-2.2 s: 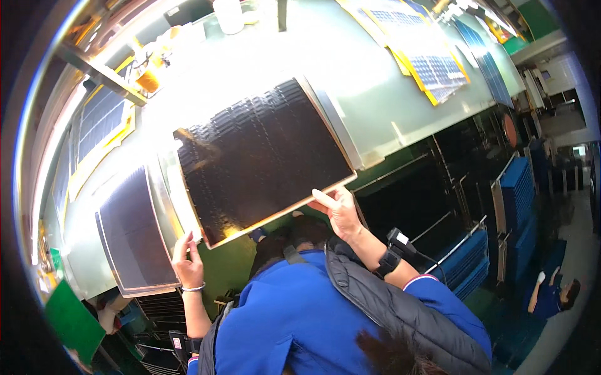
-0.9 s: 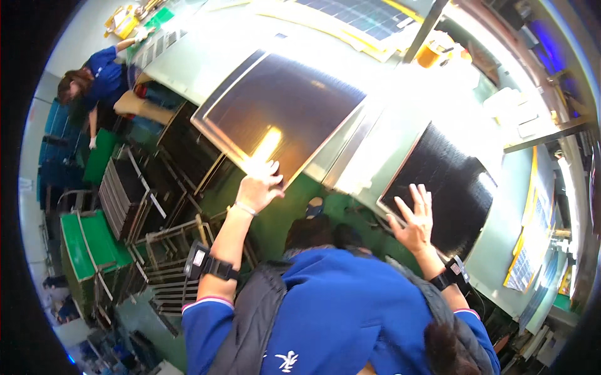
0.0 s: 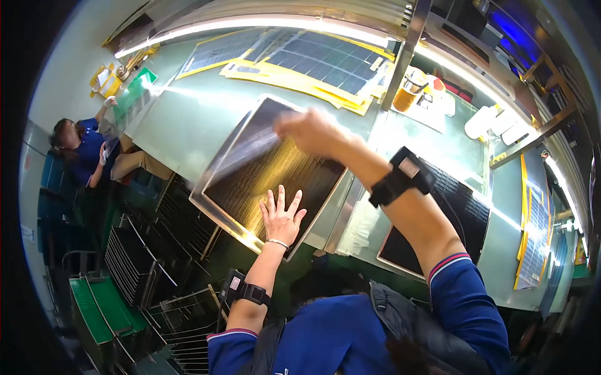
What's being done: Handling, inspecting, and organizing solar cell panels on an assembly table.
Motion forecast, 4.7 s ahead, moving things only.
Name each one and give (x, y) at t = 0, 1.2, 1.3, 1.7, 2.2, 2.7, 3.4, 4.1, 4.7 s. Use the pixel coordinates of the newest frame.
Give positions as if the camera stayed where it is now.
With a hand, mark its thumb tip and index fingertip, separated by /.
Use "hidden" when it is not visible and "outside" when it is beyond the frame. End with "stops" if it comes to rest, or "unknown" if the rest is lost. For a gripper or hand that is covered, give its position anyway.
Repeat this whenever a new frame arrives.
clear plastic film sheet: (242, 150) (437, 252) (444, 244) (441, 237) (432, 234) (447, 233) (435, 229) (449, 223) (455, 232)
left hand: (303, 212)/(299, 193) (376, 246)/(378, 218) (387, 240)/(389, 213) (380, 254)/(395, 231) unknown
right hand: (294, 136)/(286, 135) (470, 273)/(471, 266) (479, 261)/(481, 255) (480, 259)/(482, 254) (481, 260)/(482, 254) (491, 241)/(488, 233) (483, 211)/(486, 204) (479, 210)/(488, 203) (456, 284)/(477, 257)

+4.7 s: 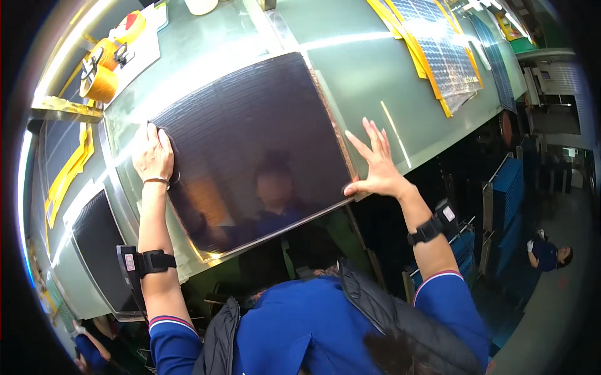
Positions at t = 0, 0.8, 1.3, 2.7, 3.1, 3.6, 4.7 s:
dark solar panel with copper border: (101, 253) (101, 253) (101, 253) (124, 266) (123, 268) (128, 270) outside
clear plastic film sheet: (255, 152) (226, 104) stops
clear plastic film sheet: hidden hidden (111, 280) (120, 289) (120, 291) (115, 292) (131, 184)
left hand: (161, 131)/(152, 123) (223, 240)/(191, 221) (195, 270)/(165, 256) (171, 305)/(172, 303) (170, 318)/(173, 313) (164, 318)/(163, 309) outside
right hand: (343, 186)/(346, 129) (307, 121)/(311, 86) (349, 193)/(336, 188) (181, 314)/(162, 313) (179, 316)/(171, 316) (149, 306)/(154, 303) (109, 125)/(114, 125)

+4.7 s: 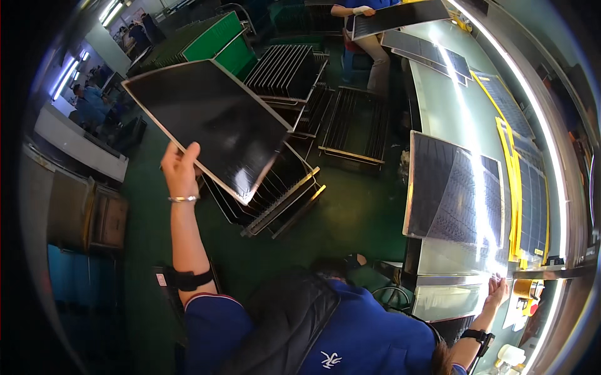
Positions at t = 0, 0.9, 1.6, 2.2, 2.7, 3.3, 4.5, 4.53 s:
dark solar panel with copper border: (211, 122) (255, 146) (250, 131) (264, 147) hidden hidden hidden hidden
clear plastic film sheet: (460, 234) (465, 243) (463, 242) (463, 246) (470, 289) (444, 352) stops
left hand: (196, 144)/(194, 136) (250, 140)/(249, 138) (253, 126)/(248, 125) (260, 103)/(231, 110) (420, 296)/(439, 293) (450, 326)/(457, 321) (420, 319)/(443, 323) (421, 319)/(443, 323)
right hand: (505, 277)/(502, 277) (501, 294)/(498, 295) (499, 295)/(496, 296) (498, 299)/(495, 300) (456, 362)/(456, 358) outside stops

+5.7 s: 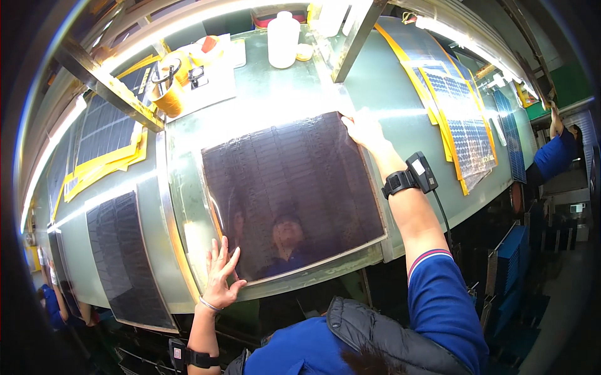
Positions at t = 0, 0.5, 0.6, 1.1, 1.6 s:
left hand: (243, 285)/(240, 251) (250, 280)/(233, 252) (252, 254)/(237, 227) (222, 161)/(210, 144) (216, 158)/(202, 141)
right hand: (344, 118)/(342, 109) (335, 124)/(340, 107) (335, 125)/(342, 108) (359, 206)/(368, 165) (373, 234)/(373, 210)

